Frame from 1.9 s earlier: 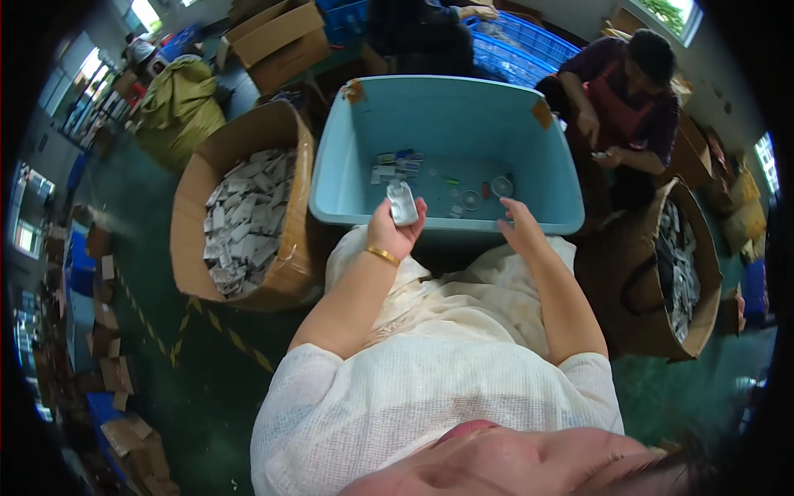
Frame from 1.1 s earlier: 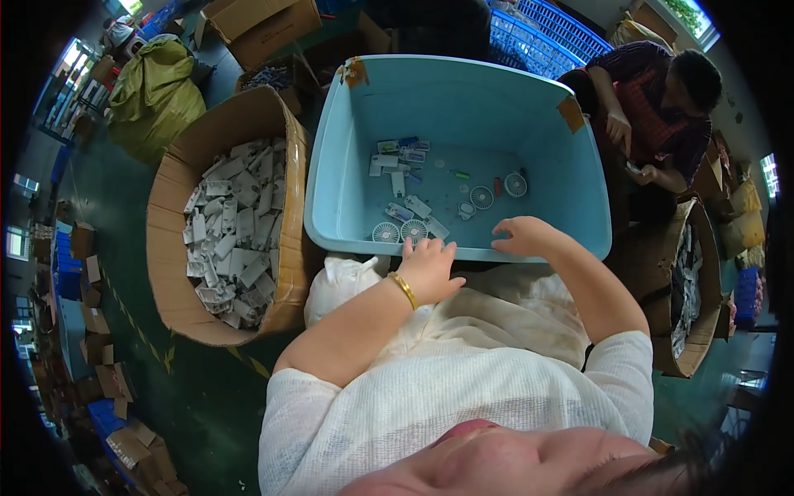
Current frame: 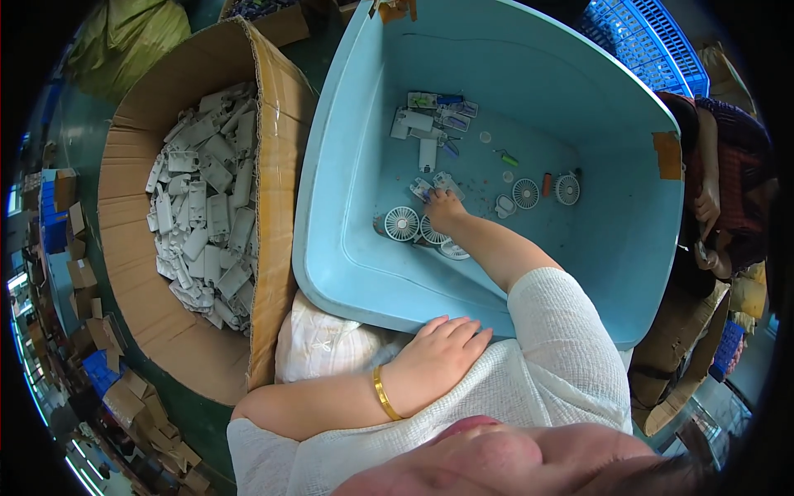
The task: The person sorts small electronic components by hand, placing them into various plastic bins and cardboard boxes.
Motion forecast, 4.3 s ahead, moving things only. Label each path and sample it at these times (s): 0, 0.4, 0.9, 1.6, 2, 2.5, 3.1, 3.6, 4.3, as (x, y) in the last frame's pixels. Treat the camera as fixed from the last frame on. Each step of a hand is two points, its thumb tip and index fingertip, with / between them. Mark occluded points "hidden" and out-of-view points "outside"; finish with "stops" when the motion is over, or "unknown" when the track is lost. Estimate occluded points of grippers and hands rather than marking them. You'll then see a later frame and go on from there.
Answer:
white mini-fan handle casing: (423, 190) (448, 187) (501, 274) (500, 304) (494, 291) (492, 278) (484, 266) (540, 264) (573, 347)
left hand: (467, 356)/(486, 332) (477, 365)/(491, 334) (473, 256)/(459, 226) (514, 301)/(523, 301) (507, 290)/(514, 275) (506, 284)/(515, 276) (510, 297)/(501, 259) (521, 301)/(523, 289) (489, 291)/(488, 271)
right hand: (436, 217)/(430, 209) (453, 198)/(453, 194) (521, 281)/(519, 272) (534, 322)/(536, 317) (516, 334)/(524, 308) (504, 339)/(506, 336) (494, 351)/(534, 337) (552, 350)/(564, 325) (523, 392)/(533, 381)

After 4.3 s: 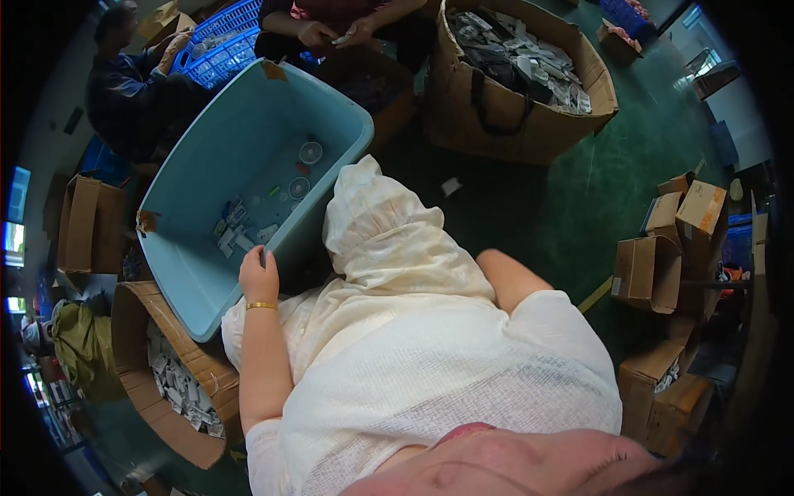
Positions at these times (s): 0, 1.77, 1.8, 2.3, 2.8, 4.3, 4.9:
white mini-fan handle casing: (450, 186) (452, 184) (445, 174) (315, 256) (315, 288) (318, 287) (301, 283)
small purple battery: hidden hidden hidden hidden (309, 285) (315, 276) (324, 223)
left hand: (271, 250)/(265, 245) (281, 250)/(266, 231) (284, 247)/(268, 229) (278, 246)/(306, 233) (295, 259)/(316, 257) (298, 255)/(315, 260) (278, 257)/(295, 258)
right hand: (474, 256)/(474, 241) (467, 180)/(465, 176) (462, 178)/(460, 173) (318, 247)/(305, 243) (304, 239)/(300, 235) (325, 278)/(321, 272) (331, 221)/(332, 226)

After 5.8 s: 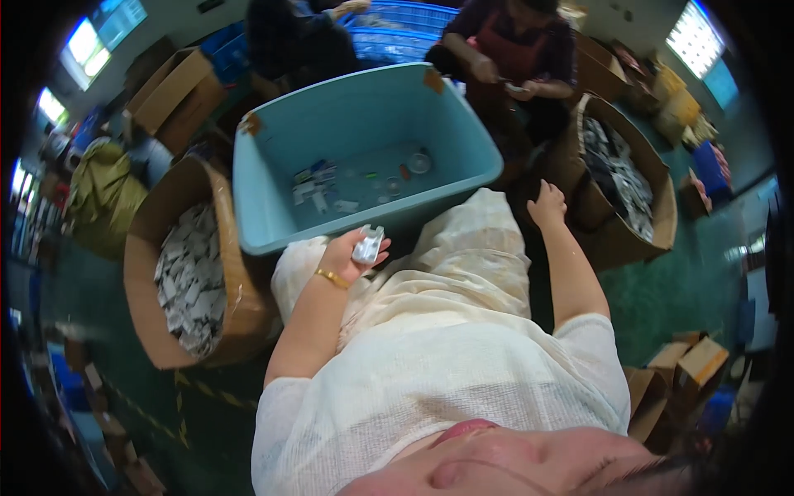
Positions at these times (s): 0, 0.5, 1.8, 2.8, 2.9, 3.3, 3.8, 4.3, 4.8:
white mini-fan handle casing: (367, 246) (210, 238) hidden hidden hidden hidden hidden hidden hidden
left hand: (362, 232)/(372, 229) (203, 244)/(202, 231) (182, 275)/(180, 292) (230, 259)/(218, 259) (240, 261)/(220, 257) (244, 269)/(224, 263) (259, 276)/(228, 269) (258, 284)/(230, 272) (262, 278)/(231, 265)
right hand: (534, 202)/(546, 180) (474, 184)/(469, 162) (610, 182)/(608, 181) (482, 142)/(489, 124) (454, 144)/(449, 125) (410, 203)/(406, 202) (354, 219)/(339, 221) (337, 222)/(329, 220) (350, 212)/(351, 207)

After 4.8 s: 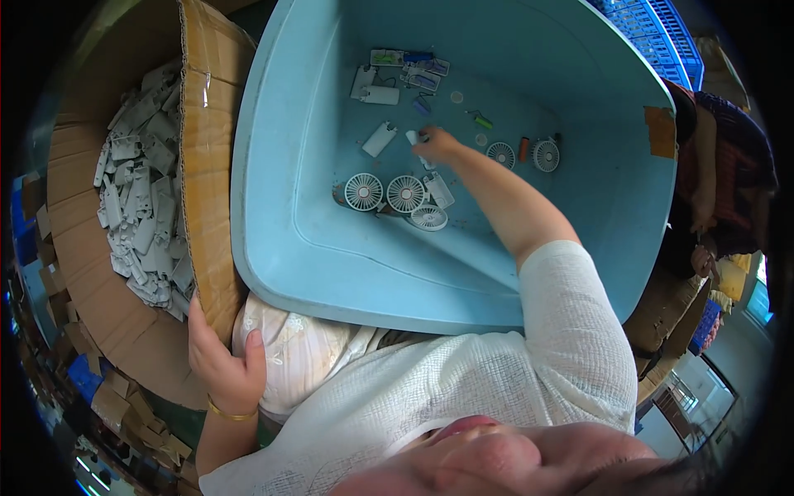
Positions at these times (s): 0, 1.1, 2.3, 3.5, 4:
white mini-fan handle casing: (421, 149) (666, 464) (547, 335) (590, 381) (489, 459)
left hand: (251, 332)/(195, 298) (210, 223)/(169, 191) (172, 228)/(134, 204) (462, 367)/(516, 377) (482, 423)/(517, 416)
right hand: (419, 147)/(423, 136) outside/(648, 487) (521, 341)/(525, 335) (580, 383)/(584, 377) (523, 458)/(518, 452)

